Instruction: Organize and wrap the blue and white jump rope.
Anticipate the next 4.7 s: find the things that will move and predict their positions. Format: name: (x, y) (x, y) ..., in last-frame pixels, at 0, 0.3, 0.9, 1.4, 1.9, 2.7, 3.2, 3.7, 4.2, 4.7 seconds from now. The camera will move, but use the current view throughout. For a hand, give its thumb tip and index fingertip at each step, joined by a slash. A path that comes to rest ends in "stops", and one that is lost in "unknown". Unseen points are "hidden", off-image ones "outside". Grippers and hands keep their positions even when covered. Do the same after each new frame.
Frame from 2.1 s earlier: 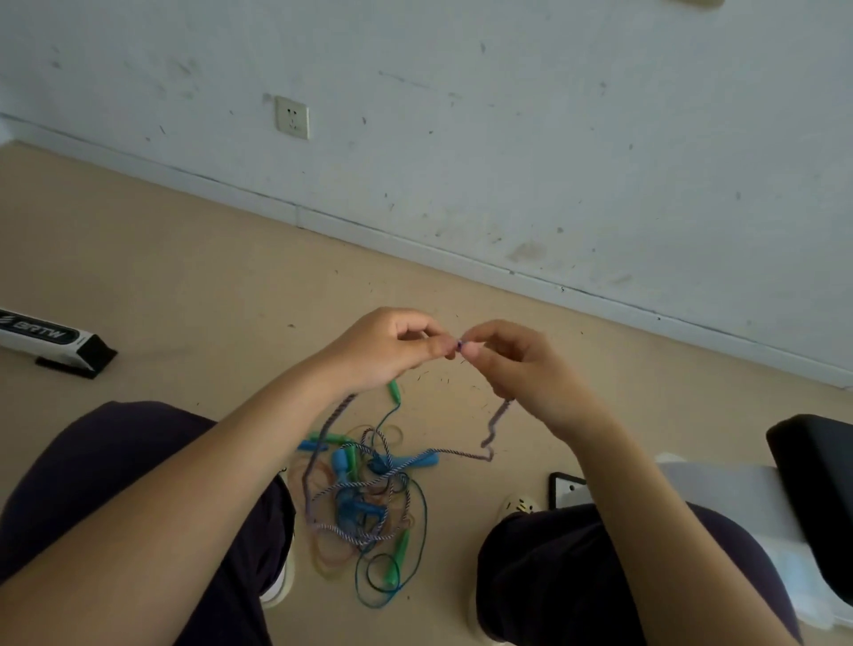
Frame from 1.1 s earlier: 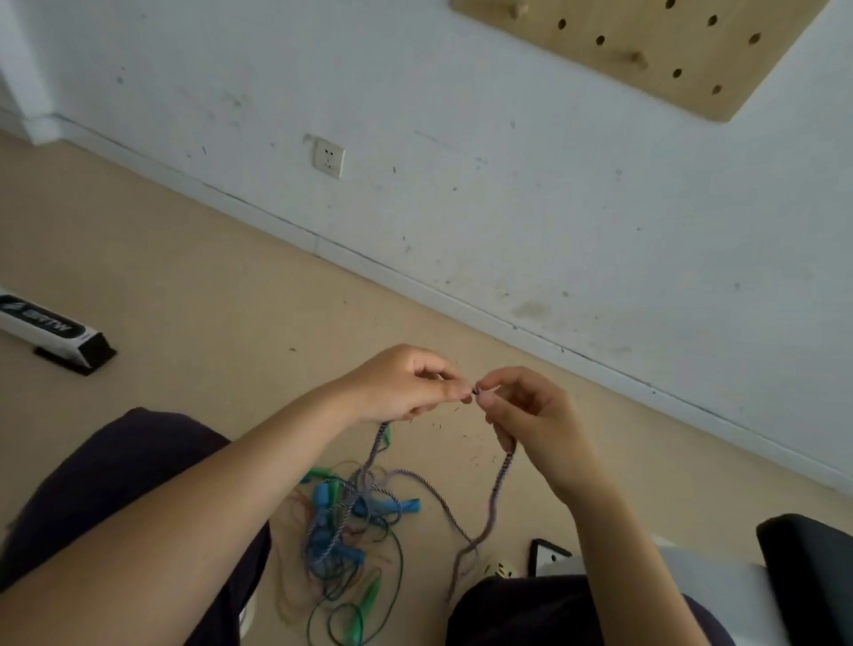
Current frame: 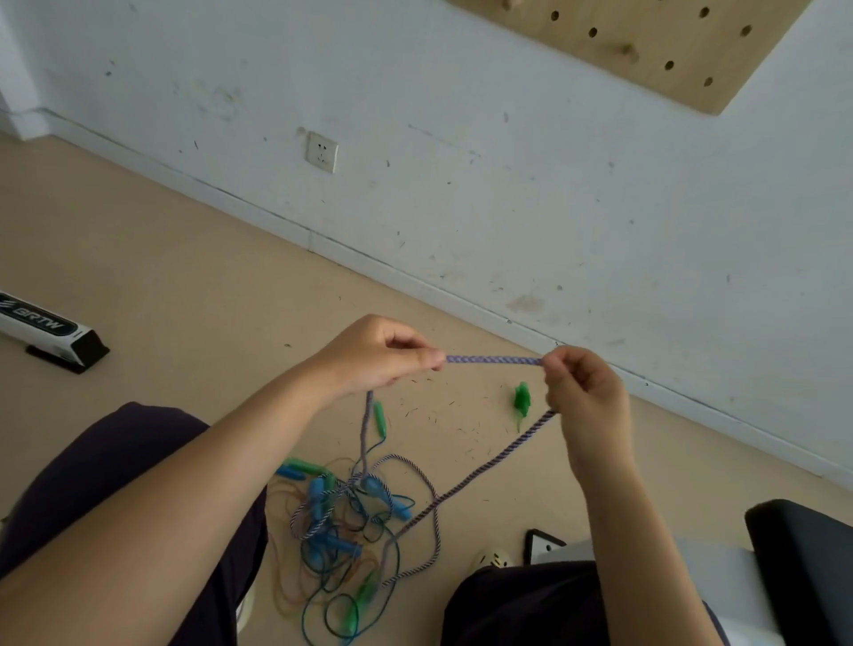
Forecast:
blue and white jump rope with blue handles: (490, 360) (475, 390) (490, 380) (493, 369) (490, 364) (400, 415) (426, 404) (436, 360) (433, 380) (439, 401)
left hand: (444, 352)/(443, 365) (476, 379)/(475, 389) (478, 376)/(477, 382) (464, 364)/(466, 374) (463, 382)/(457, 384) (464, 392)/(445, 383) (468, 426)/(479, 414) (431, 361)/(416, 381) (461, 396)/(448, 413) (460, 389)/(447, 408)
right hand: (549, 360)/(545, 362) (471, 394)/(477, 387) (499, 383)/(504, 380) (529, 371)/(529, 369) (535, 367)/(527, 370) (507, 376)/(499, 403) (527, 371)/(514, 395) (543, 374)/(542, 409) (456, 405)/(467, 406) (487, 395)/(498, 388)

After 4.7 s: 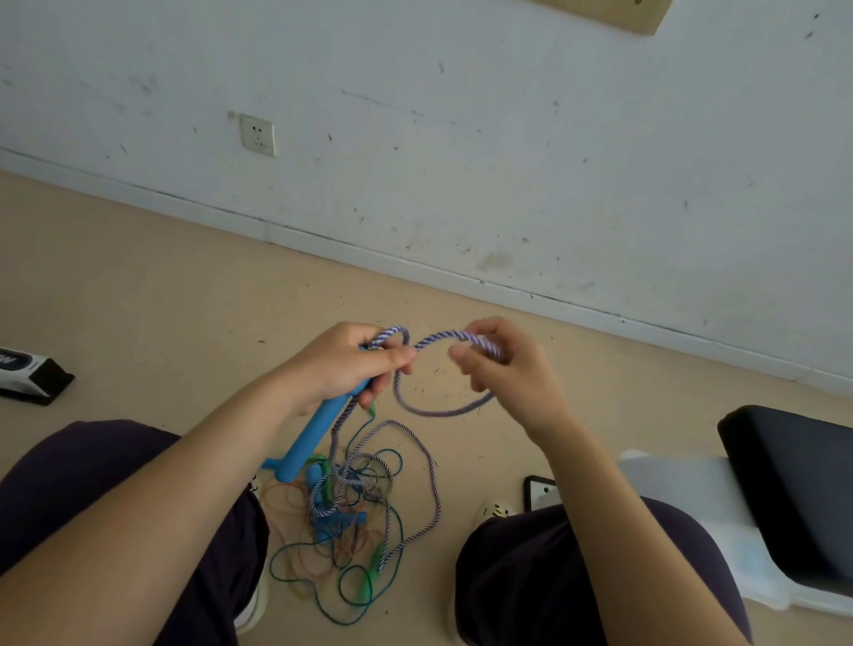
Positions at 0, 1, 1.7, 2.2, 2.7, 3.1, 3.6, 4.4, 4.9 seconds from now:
blue and white jump rope with blue handles: (400, 366) (410, 365) (388, 329) (377, 325) (389, 341) (396, 343) (388, 325) (349, 294) (398, 338)
left hand: (419, 351)/(409, 371) (407, 367)/(394, 379) (391, 327)/(381, 346) (380, 320)/(373, 339) (387, 317)/(380, 337) (417, 361)/(406, 379) (394, 328)/(385, 347) (378, 312)/(371, 333) (400, 339)/(394, 358)
right hand: (447, 352)/(458, 344) (473, 334)/(480, 330) (477, 333)/(482, 345) (501, 316)/(499, 341) (486, 320)/(488, 346) (416, 367)/(423, 385) (462, 342)/(468, 362) (489, 325)/(489, 338) (469, 337)/(461, 351)

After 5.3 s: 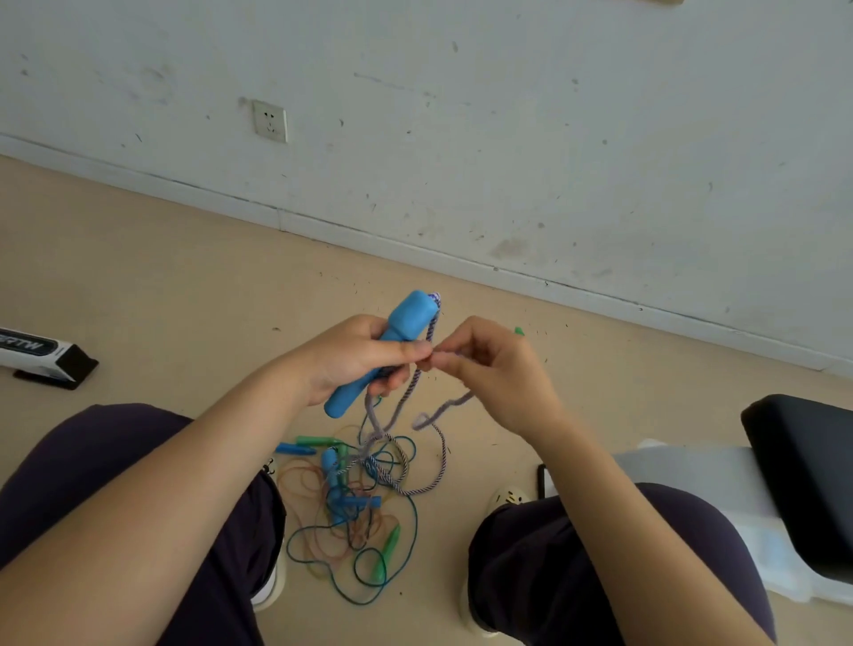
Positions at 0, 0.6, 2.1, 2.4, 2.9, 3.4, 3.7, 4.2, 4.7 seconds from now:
blue and white jump rope with blue handles: (407, 330) (404, 333) (383, 306) (407, 330) (377, 311) (391, 297) (407, 322) (391, 317) (394, 326)
left hand: (437, 347)/(420, 367) (424, 356)/(417, 369) (401, 325)/(395, 341) (425, 351)/(413, 364) (379, 297)/(368, 319) (421, 312)/(411, 335) (439, 339)/(427, 363) (421, 337)/(411, 357) (423, 342)/(413, 364)
right hand: (434, 353)/(446, 352) (419, 367)/(420, 351) (483, 317)/(493, 314) (418, 364)/(442, 367) (518, 301)/(518, 320) (430, 350)/(466, 303) (410, 374)/(433, 351) (470, 336)/(478, 341) (508, 303)/(500, 318)

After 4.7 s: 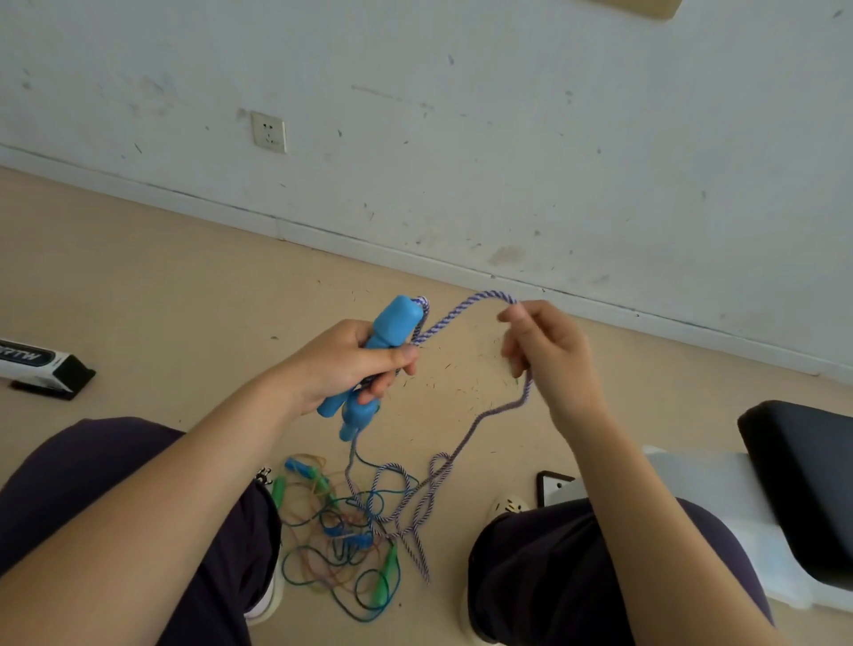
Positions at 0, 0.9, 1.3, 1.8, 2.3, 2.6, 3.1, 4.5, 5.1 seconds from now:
blue and white jump rope with blue handles: (392, 336) (408, 375) (416, 387) (436, 378) (319, 254) (443, 360) (430, 314) (439, 419) (441, 370)
left hand: (421, 351)/(411, 374) (436, 396)/(438, 387) (447, 407)/(439, 411) (439, 402)/(426, 415) (342, 276)/(342, 297) (440, 384)/(427, 399) (430, 335)/(423, 356) (431, 443)/(404, 440) (428, 406)/(414, 407)
right hand: (505, 313)/(497, 327) (496, 312)/(482, 316) (435, 343)/(428, 342) (466, 320)/(461, 320) (527, 294)/(529, 323) (469, 325)/(471, 311) (503, 303)/(482, 330) (447, 362)/(458, 354) (461, 340)/(445, 353)

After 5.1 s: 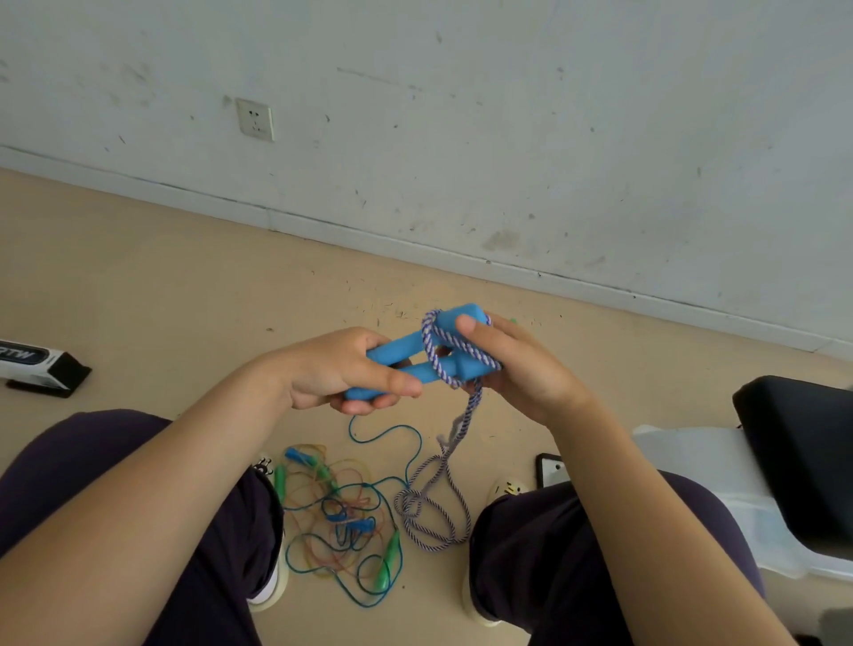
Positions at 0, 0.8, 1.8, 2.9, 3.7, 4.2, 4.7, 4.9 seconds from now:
blue and white jump rope with blue handles: (433, 353) (377, 271) (440, 394) (444, 330) (352, 256) (380, 272) (395, 280) (406, 283)
left hand: (421, 389)/(407, 391) (377, 292)/(378, 315) (428, 416)/(409, 409) (430, 350)/(414, 380) (360, 274)/(356, 306) (383, 292)/(374, 323) (396, 301)/(384, 332) (400, 305)/(388, 336)
right hand: (452, 322)/(437, 336) (443, 324)/(447, 359) (419, 348)/(465, 334) (457, 304)/(451, 315) (462, 309)/(457, 328) (447, 336)/(451, 336) (452, 325)/(451, 355) (472, 308)/(473, 341)

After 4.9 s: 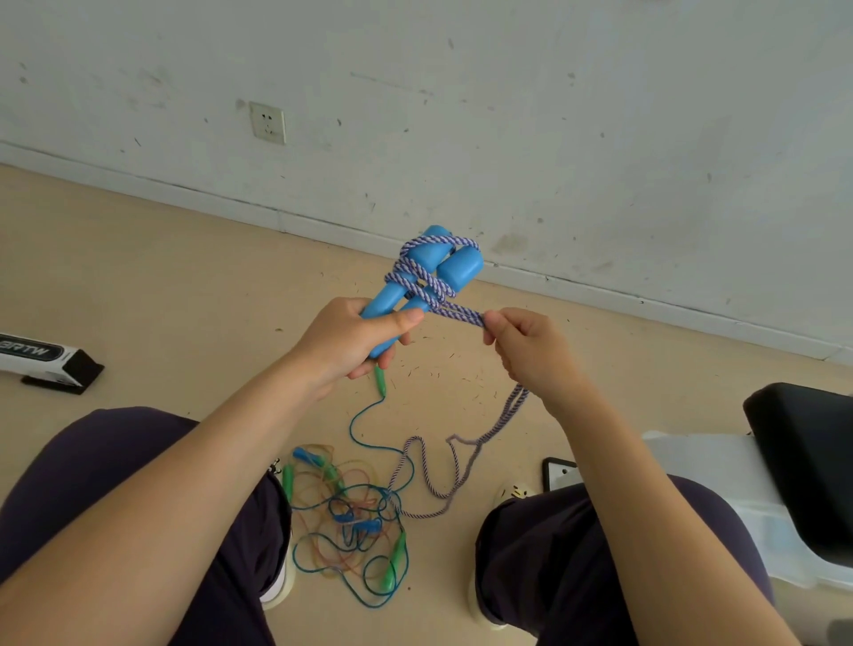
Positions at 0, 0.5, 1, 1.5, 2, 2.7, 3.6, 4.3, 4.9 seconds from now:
blue and white jump rope with blue handles: (420, 285) (449, 383) (453, 410) (447, 328) (430, 294) (441, 374) (447, 369) (426, 297) (403, 291)
left hand: (414, 307)/(402, 338) (438, 408)/(406, 415) (440, 429)/(408, 428) (434, 355)/(417, 378) (426, 321)/(413, 349) (433, 396)/(402, 407) (446, 369)/(408, 402) (422, 319)/(408, 350) (406, 306)/(392, 337)
right hand: (485, 311)/(486, 344) (458, 323)/(475, 354) (434, 356)/(457, 354) (465, 315)/(446, 330) (452, 329)/(449, 358) (444, 342)/(461, 364) (454, 329)/(440, 331) (449, 333)/(439, 355) (431, 344)/(445, 371)

